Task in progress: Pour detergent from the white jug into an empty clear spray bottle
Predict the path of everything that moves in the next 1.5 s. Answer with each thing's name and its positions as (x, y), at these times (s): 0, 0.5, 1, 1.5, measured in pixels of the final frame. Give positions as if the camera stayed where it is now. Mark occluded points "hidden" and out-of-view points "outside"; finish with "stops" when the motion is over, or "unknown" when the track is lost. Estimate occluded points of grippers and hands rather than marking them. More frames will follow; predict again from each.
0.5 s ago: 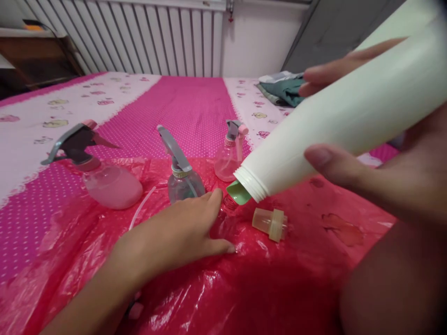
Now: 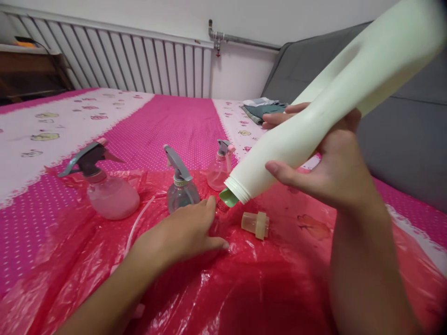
white detergent jug: (332, 98) (325, 109) (323, 118) (327, 115)

